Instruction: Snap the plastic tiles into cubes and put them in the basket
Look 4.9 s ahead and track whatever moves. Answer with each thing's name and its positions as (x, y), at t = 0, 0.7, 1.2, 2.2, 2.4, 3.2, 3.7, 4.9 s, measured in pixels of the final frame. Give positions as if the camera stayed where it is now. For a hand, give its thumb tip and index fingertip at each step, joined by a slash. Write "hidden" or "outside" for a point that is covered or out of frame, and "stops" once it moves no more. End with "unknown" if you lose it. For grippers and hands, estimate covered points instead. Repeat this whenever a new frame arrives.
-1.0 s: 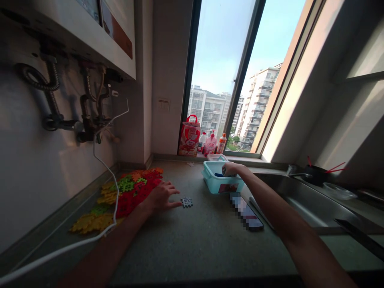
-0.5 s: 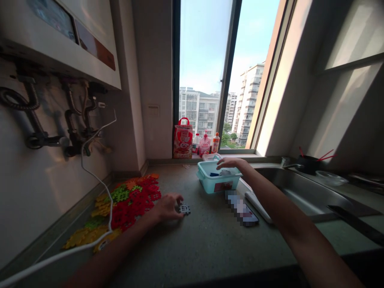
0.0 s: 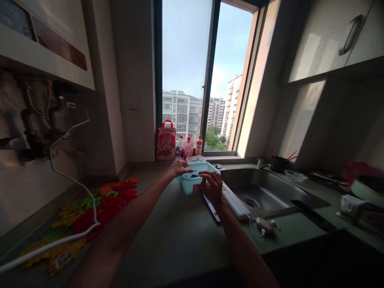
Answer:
stack of red square tiles: hidden hidden hidden hidden hidden hidden (123, 234) (99, 240)
left hand: (192, 169)/(188, 167) (70, 276)/(76, 242) unknown
right hand: (204, 179)/(199, 177) (166, 229)/(154, 223) (164, 230)/(156, 212) (166, 230)/(158, 212) (167, 231)/(160, 212) (161, 235)/(154, 214) stops

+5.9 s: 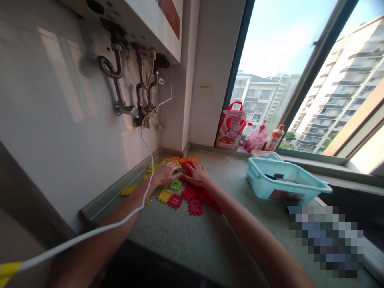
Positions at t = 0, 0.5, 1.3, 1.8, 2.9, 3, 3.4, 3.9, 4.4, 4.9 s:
stack of red square tiles: (175, 201) (175, 201) (173, 204) (186, 203) hidden hidden (199, 178) (198, 179) (195, 179) (204, 189)
stack of red square tiles: (227, 210) (251, 224) (251, 215) (250, 214) (253, 216) (253, 215) (250, 213) (252, 215) (254, 211) (233, 202)
bunch of red triangular tiles: hidden (206, 183) (217, 181) stops
left hand: (182, 177)/(181, 171) (177, 175)/(181, 171) (195, 196)/(198, 190) (185, 204)/(190, 206) (194, 171)/(194, 173) (191, 172)/(193, 173) (198, 183)/(201, 177) (202, 185)/(201, 178) (196, 185)/(198, 179) (202, 195)/(209, 188)
right hand: (181, 175)/(185, 164) (208, 186)/(206, 177) (247, 210)/(239, 193) (253, 217)/(251, 203) (253, 212)/(248, 202) (254, 215)/(249, 204) (255, 217)/(254, 210) (259, 224)/(257, 215) (257, 218)/(255, 211) (236, 201)/(239, 197)

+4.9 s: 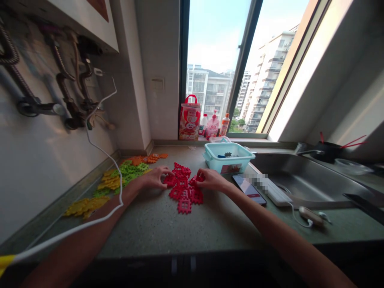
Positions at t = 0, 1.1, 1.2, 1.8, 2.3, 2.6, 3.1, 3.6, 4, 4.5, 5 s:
stack of red square tiles: (170, 180) (168, 181) (168, 182) (174, 189) (175, 186) (175, 185) (170, 194) (173, 185) (171, 186) (170, 199) (184, 195)
stack of red square tiles: (195, 184) (197, 193) (197, 193) (195, 189) (198, 187) (199, 187) (192, 199) (193, 202) (200, 187) stops
left hand: (167, 186)/(174, 178) (167, 188)/(172, 179) (167, 188)/(172, 179) (171, 200)/(181, 187) (175, 195)/(181, 183) (175, 193)/(180, 183) (170, 204)/(177, 192) (173, 193)/(175, 182) (169, 195)/(173, 184) (168, 210)/(174, 198) (183, 205)/(187, 194)
right hand: (196, 183)/(198, 179) (199, 203)/(196, 193) (200, 199)/(197, 192) (195, 198)/(193, 188) (200, 194)/(196, 186) (202, 194)/(197, 186) (196, 209)/(192, 198) (196, 211)/(194, 200) (203, 194)/(199, 184) stops

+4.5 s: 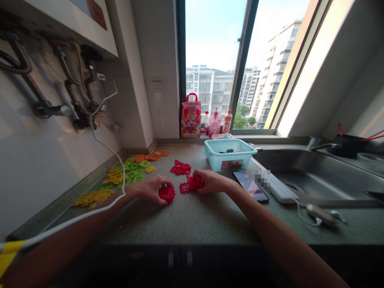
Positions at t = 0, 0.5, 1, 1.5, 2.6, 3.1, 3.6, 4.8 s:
stack of red square tiles: (167, 193) (180, 189) (172, 186) (175, 187) (173, 190) (173, 190) (174, 187) (167, 187)
stack of red square tiles: (196, 183) (197, 182) (195, 183) (195, 183) (189, 184) (185, 186) (188, 179) (188, 182)
left hand: (164, 204)/(172, 193) (179, 199)/(185, 189) (171, 193)/(173, 186) (175, 196)/(171, 189) (158, 195)/(159, 189) (154, 192)/(155, 185) (175, 193)/(176, 182) (154, 163)/(160, 168)
right hand: (199, 191)/(195, 181) (198, 190)/(194, 180) (197, 190)/(194, 181) (196, 190)/(195, 182) (189, 192)/(182, 182) (188, 190)/(181, 190) (193, 184)/(181, 175) (172, 195)/(165, 187)

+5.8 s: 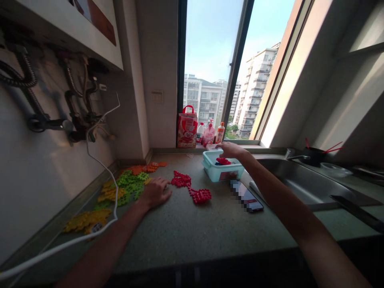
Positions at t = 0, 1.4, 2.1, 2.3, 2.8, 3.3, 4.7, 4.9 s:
stack of red square tiles: (202, 196) (201, 195) (199, 196) (197, 196) (221, 154) (218, 162) hidden hidden
bunch of red triangular tiles: (181, 179) (181, 179) (181, 179) (181, 179) (181, 179) (181, 179) (195, 188) (196, 189)
left hand: (170, 189)/(169, 185) (192, 197)/(189, 195) (179, 185)/(166, 190) (177, 183)/(165, 189) (176, 180)/(170, 183) (173, 181)/(177, 178) (182, 190)/(187, 181) (179, 187)/(185, 181)

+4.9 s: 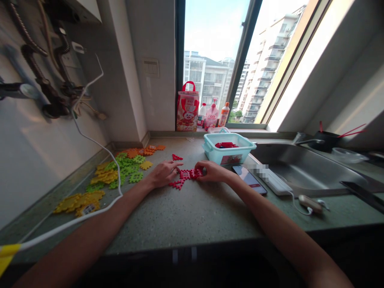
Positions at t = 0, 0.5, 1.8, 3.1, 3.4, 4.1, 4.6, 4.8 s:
bunch of red triangular tiles: (195, 173) (189, 175) (192, 172) (192, 171) (191, 172) (209, 133) (224, 145) hidden
left hand: (176, 170)/(183, 164) (173, 170)/(183, 163) (171, 169)/(170, 169) (175, 163)/(175, 167) (172, 159)/(174, 165) (173, 160)/(176, 166) (174, 160)/(175, 169) (175, 162)/(175, 170)
right hand: (198, 179)/(196, 173) (193, 180)/(189, 172) (188, 181)/(186, 173) (196, 169)/(194, 166) (192, 182)/(183, 165) (211, 141)/(206, 137) (229, 144)/(224, 139) (207, 147)/(202, 143)

